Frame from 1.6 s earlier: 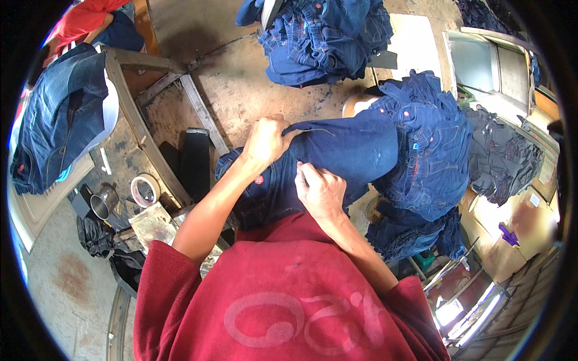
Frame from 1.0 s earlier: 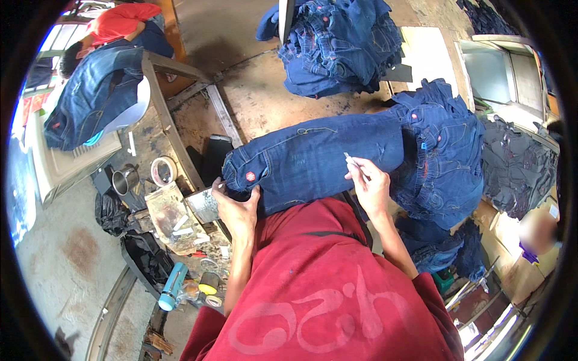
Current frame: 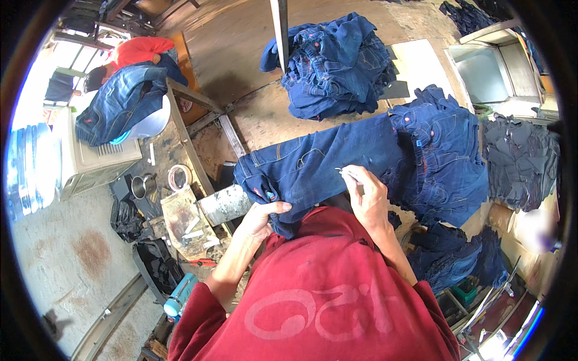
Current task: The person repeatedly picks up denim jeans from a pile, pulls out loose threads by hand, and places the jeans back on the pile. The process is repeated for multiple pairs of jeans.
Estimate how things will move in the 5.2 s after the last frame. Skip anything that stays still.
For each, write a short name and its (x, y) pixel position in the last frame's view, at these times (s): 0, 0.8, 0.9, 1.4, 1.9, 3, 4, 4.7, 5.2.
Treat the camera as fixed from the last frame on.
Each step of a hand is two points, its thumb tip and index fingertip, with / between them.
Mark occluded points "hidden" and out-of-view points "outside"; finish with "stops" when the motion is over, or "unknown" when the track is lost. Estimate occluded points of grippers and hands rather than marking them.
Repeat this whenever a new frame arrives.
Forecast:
small white-handled blade: (349, 174) (312, 207) (313, 207) (316, 198) (314, 189) (306, 189) (370, 125) (357, 158) (309, 193)
left hand: (286, 208)/(291, 189) (283, 218)/(287, 201) (282, 218)/(287, 202) (281, 215)/(284, 198) (280, 208)/(281, 190) (283, 214)/(287, 193) (274, 204)/(273, 184) (289, 207)/(282, 195) (286, 221)/(281, 205)
right hand: (347, 177)/(347, 171) (314, 207)/(319, 205) (314, 208)/(319, 205) (318, 200)/(320, 197) (312, 191)/(315, 186) (307, 194)/(309, 188) (370, 130)/(374, 129) (354, 165)/(351, 157) (312, 197)/(310, 187)

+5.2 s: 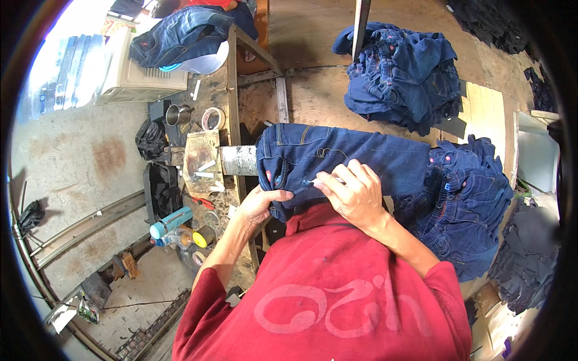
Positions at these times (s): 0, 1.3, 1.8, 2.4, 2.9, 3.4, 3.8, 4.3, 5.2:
dark blue jeans with red patch: (336, 161) (335, 163) (362, 161) (425, 138) (377, 146) (345, 164) (333, 162) (336, 163) (342, 152)
small white-handled blade: (318, 182) (432, 179) (455, 145) (424, 191) (364, 181) (389, 174) (434, 196) (449, 202) (334, 142)
left hand: (289, 198)/(291, 182) (262, 175)/(266, 165) (310, 150)/(310, 136) (414, 126)/(428, 132) (333, 113)/(348, 114) (294, 212)/(302, 199) (256, 140)/(233, 108) (348, 114)/(338, 117) (354, 107)/(348, 104)
right hand: (320, 188)/(321, 178) (424, 170)/(420, 173) (442, 142)/(447, 151) (417, 179)/(424, 193) (365, 190)/(371, 187) (387, 171)/(389, 178) (433, 179)/(419, 186) (440, 183)/(440, 189) (333, 148)/(333, 144)

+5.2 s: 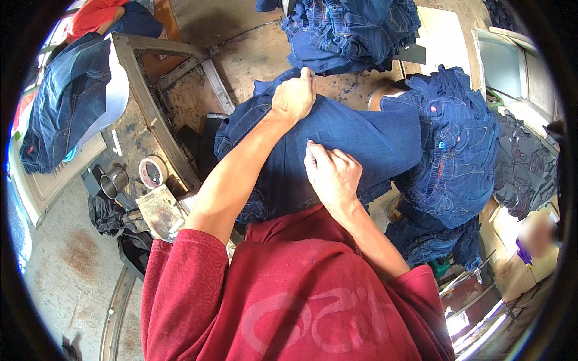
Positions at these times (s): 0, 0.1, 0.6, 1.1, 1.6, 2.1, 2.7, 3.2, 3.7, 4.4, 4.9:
dark blue jeans with red patch: (316, 140) (316, 140) (320, 142) (318, 147) (319, 149) (320, 148) (320, 148) (321, 146) (317, 153) (324, 157) (325, 160)
small white-handled blade: (311, 144) (312, 148) (315, 152) (323, 178) (324, 180) (325, 177) (324, 164) (326, 169) (326, 160) (357, 160) (359, 160)
left hand: (314, 80)/(304, 77) (314, 80)/(304, 77) (314, 80)/(308, 77) (314, 81)/(309, 77) (314, 82)/(309, 78) (314, 82)/(308, 79) (314, 82)/(309, 79) (313, 84)/(307, 81) (301, 178)/(295, 172) (344, 181)/(330, 161) (315, 178)/(322, 184)
right hand: (311, 152)/(311, 148) (311, 156)/(313, 152) (317, 160)/(316, 155) (325, 183)/(325, 177) (322, 184)/(322, 177) (324, 183)/(324, 174) (326, 174)/(325, 170) (330, 177)/(331, 174) (324, 159)/(330, 157) (344, 162)/(346, 158) (344, 163)/(347, 159)

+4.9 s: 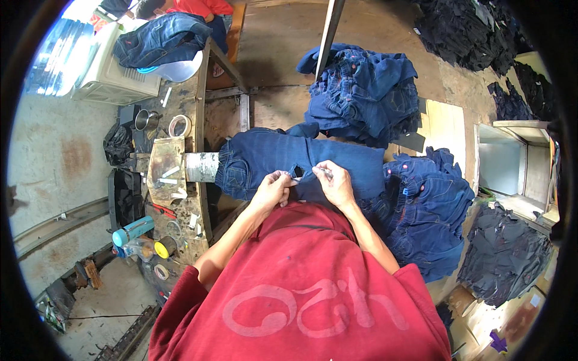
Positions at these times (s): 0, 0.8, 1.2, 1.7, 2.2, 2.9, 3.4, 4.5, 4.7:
dark blue jeans with red patch: (300, 162) (298, 164) (299, 163) (301, 163) (303, 161) (281, 169) (283, 165) (425, 93) (374, 101)
small white-handled blade: (325, 171) (322, 179) (320, 179) (314, 183) (316, 175) (384, 187) (391, 171) (530, 190) (457, 209)
left hand: (289, 173)/(292, 181) (299, 176)/(297, 182) (301, 178)/(295, 185) (275, 196)/(290, 163) (271, 194)/(287, 165) (233, 144)/(221, 149) (234, 132)/(221, 139) (405, 60)/(400, 55) (346, 71)/(344, 70)
right hand: (313, 169)/(317, 169) (310, 175)/(314, 176) (309, 176)/(312, 176) (314, 183)/(319, 182) (315, 178)/(321, 186) (377, 176)/(373, 181) (376, 168)/(381, 178) (520, 179)/(520, 184) (444, 205)/(451, 210)

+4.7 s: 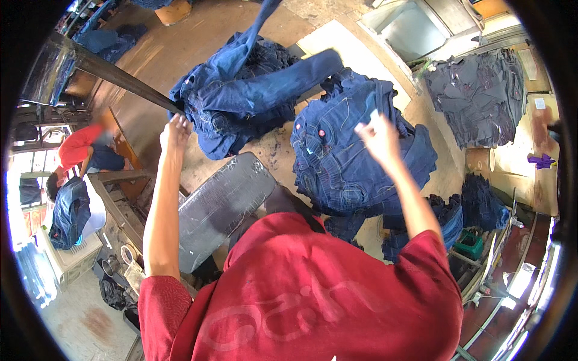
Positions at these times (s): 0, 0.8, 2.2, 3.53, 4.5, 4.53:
dark blue jeans with red patch: (248, 90) (214, 103) stops
dark blue jeans with red patch: (357, 152) (355, 151) (249, 193) (253, 190) (240, 198) (237, 199)
small white-handled blade: (375, 117) (334, 161) hidden (188, 217) (329, 90) (323, 97)
left hand: (176, 114)/(178, 113) (313, 118)/(332, 125) (198, 218)/(189, 211) (292, 180)/(285, 163) (200, 223)/(181, 206) (198, 225)/(179, 208)
right hand: (357, 128)/(371, 123) (317, 177)/(329, 163) (335, 115)/(322, 124) (191, 216)/(181, 213) (311, 102)/(325, 104) (309, 107)/(324, 109)

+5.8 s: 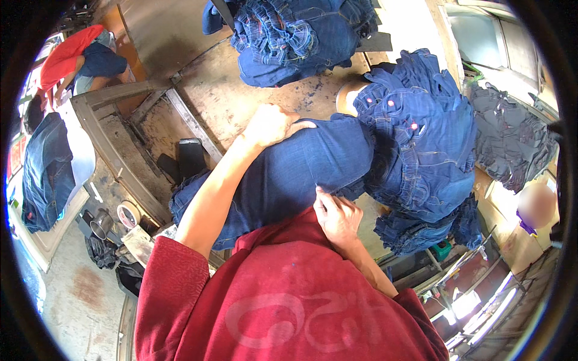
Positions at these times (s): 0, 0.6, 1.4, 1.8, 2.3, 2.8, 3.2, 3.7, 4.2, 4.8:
dark blue jeans with red patch: (284, 176) (283, 175) (283, 173) (280, 173) (282, 172) (283, 174) (275, 182) (262, 192) (256, 183) (256, 183)
small white-handled blade: (319, 190) (308, 160) (315, 161) (313, 163) (315, 164) (356, 149) (384, 159) (298, 175) (243, 190) (235, 195)
left hand: (310, 130)/(290, 125) (311, 130)/(295, 121) (312, 129)/(289, 126) (311, 129)/(290, 126) (309, 129)/(288, 128) (300, 131)/(280, 127) (219, 182)/(216, 173) (227, 168)/(220, 168) (232, 172)/(229, 163) (233, 168)/(232, 162)
right hand: (317, 193)/(316, 184) (311, 173)/(310, 165) (316, 172)/(314, 165) (316, 173)/(314, 166) (315, 172)/(315, 164) (354, 161)/(354, 155) (376, 147)/(375, 160) (309, 191)/(302, 194) (256, 191)/(254, 183) (238, 200)/(235, 194)

